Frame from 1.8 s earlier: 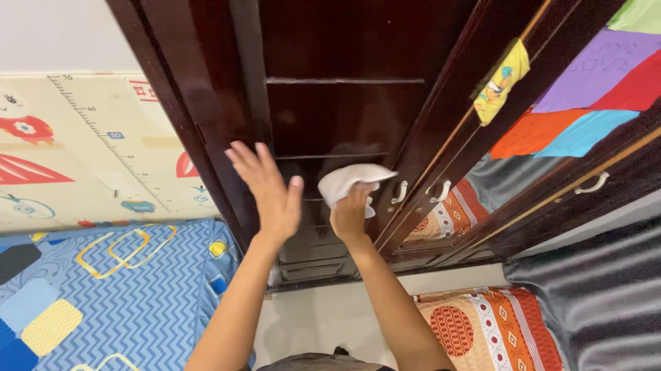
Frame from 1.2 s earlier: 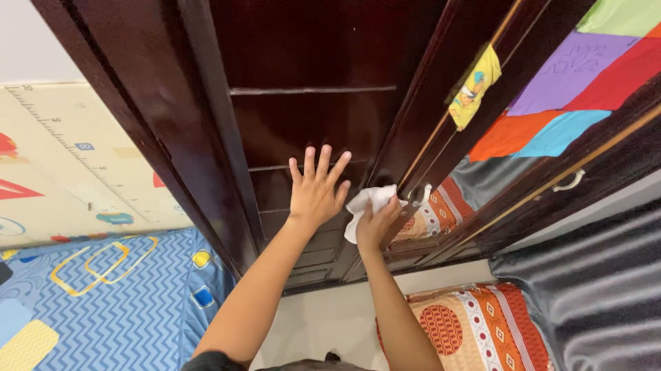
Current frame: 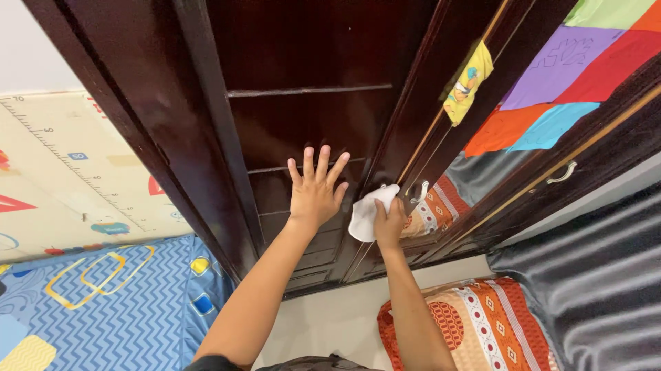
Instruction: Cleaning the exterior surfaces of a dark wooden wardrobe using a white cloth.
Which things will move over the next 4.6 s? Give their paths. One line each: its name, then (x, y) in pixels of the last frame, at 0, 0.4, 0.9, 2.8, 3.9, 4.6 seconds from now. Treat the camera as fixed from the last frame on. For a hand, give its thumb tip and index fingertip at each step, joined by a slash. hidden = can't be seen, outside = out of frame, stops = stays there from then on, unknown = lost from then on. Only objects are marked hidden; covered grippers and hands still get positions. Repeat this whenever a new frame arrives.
white cloth: (370, 211) (374, 210) (420, 216) hidden (391, 199) (284, 178)
left hand: (345, 185)/(345, 154) (346, 184)/(347, 154) (346, 185)/(345, 154) (349, 177)/(348, 147) (343, 190)/(343, 158) (179, 234)/(158, 216)
right hand: (376, 199)/(384, 197) (386, 199)/(388, 193) (432, 207)/(438, 202) unknown

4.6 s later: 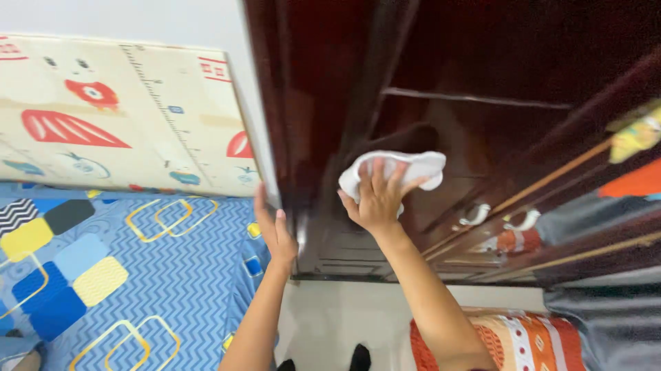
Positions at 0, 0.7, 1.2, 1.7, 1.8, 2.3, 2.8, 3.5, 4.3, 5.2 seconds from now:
white cloth: (393, 173) (336, 154) (290, 206) (299, 183) (301, 178) (328, 142) (420, 111) (445, 143) (431, 171) (416, 229)
left hand: (281, 209)/(262, 187) (248, 195)/(265, 171) (249, 218)/(254, 198) (251, 190)/(267, 165) (253, 185)/(265, 162) (290, 185)/(269, 172) (294, 178)/(280, 163) (303, 178)/(287, 163) (344, 194)/(335, 178) (344, 191)/(337, 175)
right hand: (339, 193)/(354, 166) (307, 168)/(303, 147) (293, 215)/(273, 206) unknown

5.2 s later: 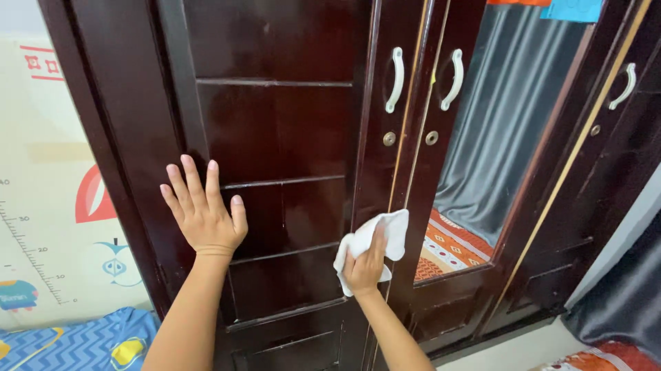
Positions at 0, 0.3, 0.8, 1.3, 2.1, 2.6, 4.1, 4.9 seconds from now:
white cloth: (370, 245) (415, 143) (359, 283) (325, 182) (215, 232) (240, 216) (240, 272) (234, 297)
left hand: (234, 194)/(211, 162) (236, 193)/(212, 159) (238, 192)/(210, 159) (239, 191)/(201, 156) (134, 262)/(165, 231) (159, 314)/(171, 290) (171, 225)/(156, 198) (173, 224)/(159, 197)
right hand: (350, 241)/(376, 222) (396, 149)/(428, 132) (340, 279)/(359, 264) (296, 205)/(312, 178) (195, 260)/(186, 238) (228, 246)/(212, 236) (239, 298)/(228, 292) (241, 319)/(231, 315)

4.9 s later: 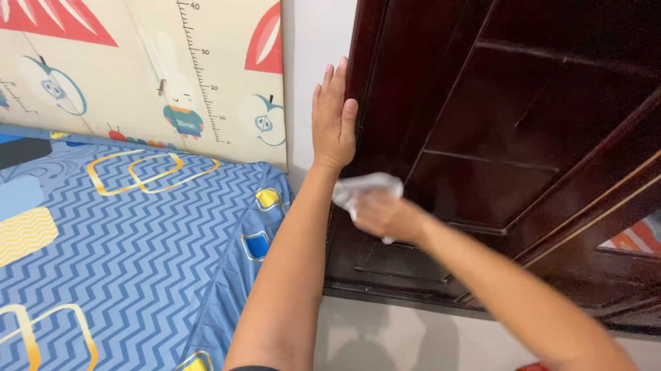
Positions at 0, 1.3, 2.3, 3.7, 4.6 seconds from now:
white cloth: (368, 194) (366, 214) (388, 216) (411, 177) (543, 187)
right hand: (369, 217)/(360, 209) (369, 219)/(361, 197) (351, 214)/(416, 203) (388, 187)/(399, 168) (526, 180)/(560, 171)

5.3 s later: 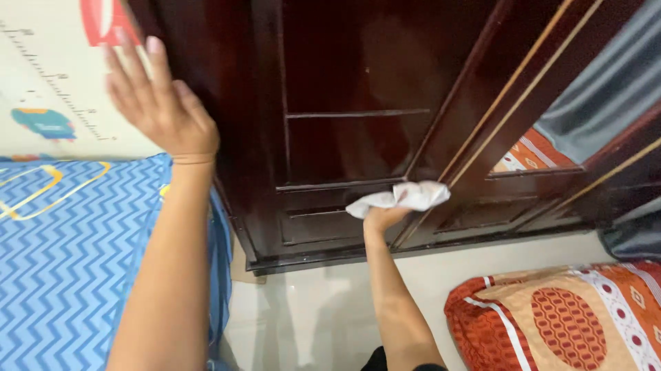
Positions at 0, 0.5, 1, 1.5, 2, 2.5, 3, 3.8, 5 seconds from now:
white cloth: (400, 199) (297, 184) (273, 236) (265, 237) (280, 193) (285, 234) (290, 264) (319, 263) (345, 262)
left hand: (176, 81)/(149, 39) (179, 56)/(152, 12) (202, 199)/(155, 173) (192, 222)/(168, 201) (222, 190)/(193, 153) (235, 187)/(197, 154) (221, 188)/(184, 166) (216, 186)/(178, 166) (215, 186)/(174, 169)
right hand: (393, 188)/(407, 187) (283, 199)/(279, 188) (270, 245)/(251, 239) (265, 241)/(241, 240) (247, 215)/(246, 194) (287, 243)/(272, 235) (285, 276)/(270, 268) (315, 266)/(311, 262) (350, 270)/(344, 261)

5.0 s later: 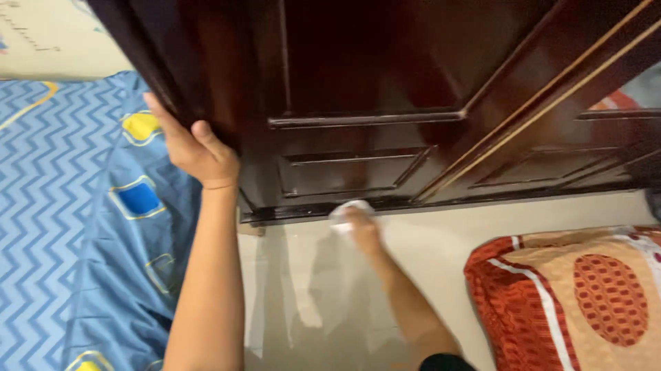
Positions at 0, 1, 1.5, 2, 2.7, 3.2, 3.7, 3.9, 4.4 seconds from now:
white cloth: (350, 214) (307, 226) (319, 235) (325, 223) (314, 226) (326, 137) (371, 184) (394, 158) (386, 158)
left hand: (195, 122)/(143, 99) (235, 201)/(248, 197) (279, 251)/(291, 243) (243, 244)/(277, 237) (333, 215)/(338, 200) (273, 109)/(253, 75) (270, 120)/(250, 83) (269, 116)/(249, 77) (264, 111)/(242, 71)
right hand: (355, 222)/(349, 212) (343, 215)/(327, 200) (394, 197)/(357, 188) (401, 190)/(383, 172) (350, 210)/(356, 173) (289, 145)/(328, 124) (370, 184)/(392, 181) (384, 163)/(409, 156) (385, 164)/(405, 156)

